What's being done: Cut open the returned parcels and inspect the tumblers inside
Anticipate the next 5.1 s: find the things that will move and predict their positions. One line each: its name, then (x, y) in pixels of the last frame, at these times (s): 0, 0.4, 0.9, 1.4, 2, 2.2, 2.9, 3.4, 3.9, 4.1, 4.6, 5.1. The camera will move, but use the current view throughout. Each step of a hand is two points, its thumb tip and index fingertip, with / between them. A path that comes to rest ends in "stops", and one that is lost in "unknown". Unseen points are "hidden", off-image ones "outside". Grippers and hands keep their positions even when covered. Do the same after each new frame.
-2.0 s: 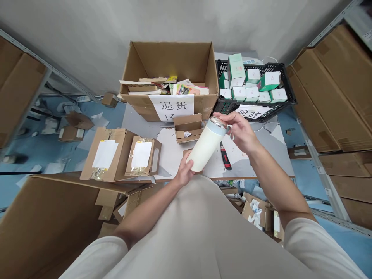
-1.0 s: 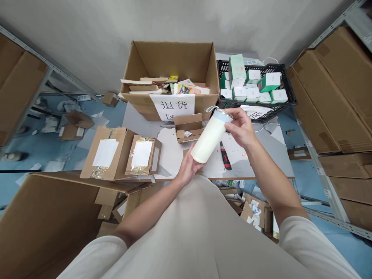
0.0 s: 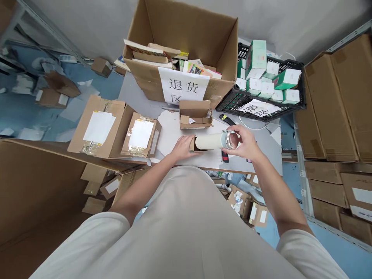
cream tumbler with steel lid: (215, 141) (200, 145) (199, 144) (200, 143) hidden hidden hidden hidden hidden hidden hidden hidden
green and white product box: (195, 146) (195, 146) (196, 147) (199, 150) (200, 146) (200, 144) (232, 129) (278, 68) (271, 70) stops
opened brown shipping box: (195, 115) (195, 115) (195, 115) (195, 115) (195, 115) (195, 115) (195, 114) (197, 115) (195, 113) (195, 116) (209, 131) (241, 165)
left hand: (199, 157)/(197, 137) (197, 155)/(196, 138) (195, 159)/(188, 135) (193, 153)/(199, 143) (198, 153)/(198, 139) (197, 152)/(200, 141) (186, 120)/(184, 122) (183, 124)/(187, 119) (185, 129)/(178, 115) (187, 132)/(179, 120) (188, 143)/(186, 129) (213, 165)/(218, 147)
right hand: (224, 151)/(228, 133) (201, 154)/(196, 143) (200, 156)/(199, 137) (206, 155)/(200, 148) (203, 145)/(199, 138) (201, 148)/(199, 140) (241, 141)/(250, 134) (270, 83)/(278, 82) (225, 122)/(228, 115) (208, 130)/(211, 121) unknown

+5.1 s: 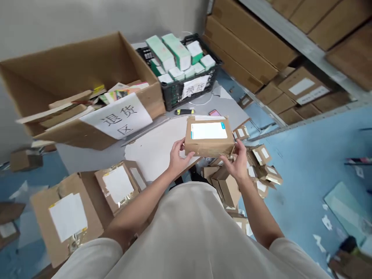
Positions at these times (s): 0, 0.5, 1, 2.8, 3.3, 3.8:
opened brown shipping box: (209, 136) (242, 151) (243, 154) (253, 164) (267, 175) (246, 162)
left hand: (194, 153)/(186, 138) (227, 156)/(225, 143) (237, 157)/(237, 145) (246, 163)/(239, 143) (250, 169)/(246, 158) (209, 139)/(201, 137)
right hand: (223, 154)/(236, 140) (247, 164)/(255, 156) (243, 159)/(245, 149) (267, 161)/(264, 164) (287, 175)/(282, 176) (254, 151)/(252, 149)

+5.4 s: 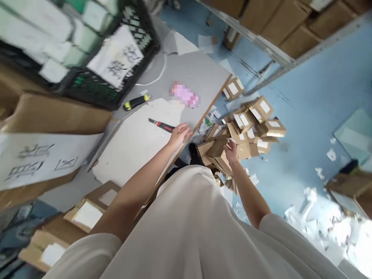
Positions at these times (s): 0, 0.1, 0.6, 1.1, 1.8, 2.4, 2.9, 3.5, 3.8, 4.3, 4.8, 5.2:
small taped parcel with white labels: (93, 209) (93, 209) (89, 226) (97, 216) (128, 163) (132, 159) (131, 161) (134, 159) (131, 165) (131, 162) (135, 159) (135, 161)
left hand: (189, 127)/(188, 125) (177, 130)/(177, 127) (97, 245)/(94, 251) (92, 248)/(100, 234) (104, 183)/(106, 176) (125, 186)/(123, 178) (111, 178)/(123, 181) (130, 187)/(128, 178) (112, 187)/(121, 189) (110, 185)/(123, 182) (131, 187)/(127, 178) (113, 180)/(123, 186)
right hand: (224, 145)/(228, 139) (215, 141)/(218, 135) (86, 202)/(82, 192) (91, 196)/(87, 196) (140, 162)/(144, 153) (148, 156)/(146, 145) (135, 150)/(143, 147) (152, 158)/(147, 147) (136, 154)/(144, 151) (132, 149)/(140, 147) (152, 157)/(145, 146) (137, 147)/(147, 149)

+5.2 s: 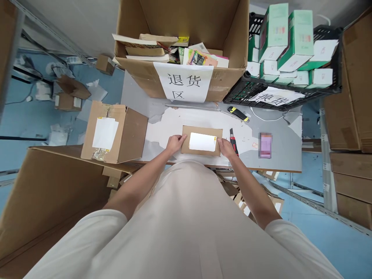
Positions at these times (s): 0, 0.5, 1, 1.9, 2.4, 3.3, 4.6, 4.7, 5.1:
red and black utility knife: (233, 143) (233, 143) (233, 143) (233, 139) (224, 138) (204, 134) (231, 152) (231, 152) (227, 155)
left hand: (185, 136)/(181, 144) (180, 141)/(181, 139) (186, 149)/(186, 145) (184, 132)/(182, 141) (193, 153)/(196, 146) (189, 148)/(195, 144) (203, 150)/(204, 124) stops
right hand: (218, 139)/(218, 145) (222, 144)/(219, 141) (215, 151)/(216, 146) (227, 141)/(229, 140) unknown

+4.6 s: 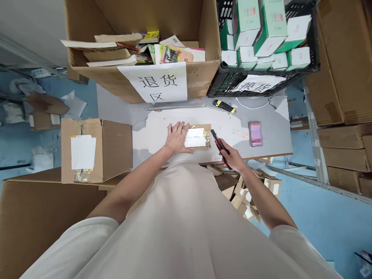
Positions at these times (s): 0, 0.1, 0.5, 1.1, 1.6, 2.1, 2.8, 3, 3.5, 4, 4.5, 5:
small taped parcel with white labels: (194, 136) (194, 136) (193, 136) (192, 131) (186, 135) stops
red and black utility knife: (221, 148) (221, 148) (218, 151) (221, 147) (201, 133) (203, 154) (213, 121) (217, 137) (212, 137) (208, 137) (206, 141) (209, 146)
left hand: (193, 151)/(189, 124) (193, 150)/(189, 124) (193, 149)/(189, 124) (195, 144)/(183, 121) (174, 145)/(172, 133) (174, 116)/(178, 112) (168, 145)/(162, 136) (182, 145)/(176, 125) (189, 149)/(182, 124) stops
right hand: (221, 150)/(221, 139) (220, 151)/(219, 139) (223, 157)/(218, 146) (220, 149)/(222, 142) (200, 134)/(201, 131) (205, 152)/(202, 152) (212, 124)/(213, 122) (216, 140)/(219, 128) (216, 144)/(214, 131) (214, 146)/(208, 129) (216, 154)/(210, 137) (217, 159)/(215, 144)

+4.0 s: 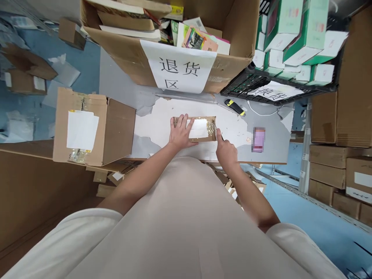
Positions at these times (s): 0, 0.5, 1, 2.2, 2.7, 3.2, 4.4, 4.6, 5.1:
red and black utility knife: (220, 137) (217, 141) (219, 146) (222, 139) (221, 145) (223, 124) (198, 131) (210, 130) (236, 139)
left hand: (197, 144)/(193, 119) (198, 143)/(193, 119) (198, 144)/(193, 118) (172, 138)/(174, 136) (178, 147)/(178, 143) (178, 123)/(176, 129) (185, 139)/(190, 136) (184, 139)/(189, 135) (192, 141)/(193, 131)
right hand: (223, 147)/(220, 128) (223, 155)/(219, 137) (223, 160)/(224, 145) (217, 139)/(216, 138) (213, 148)/(216, 147) (216, 126)/(220, 131) (203, 133)/(189, 128) (217, 134)/(204, 130) (239, 145)/(236, 133)

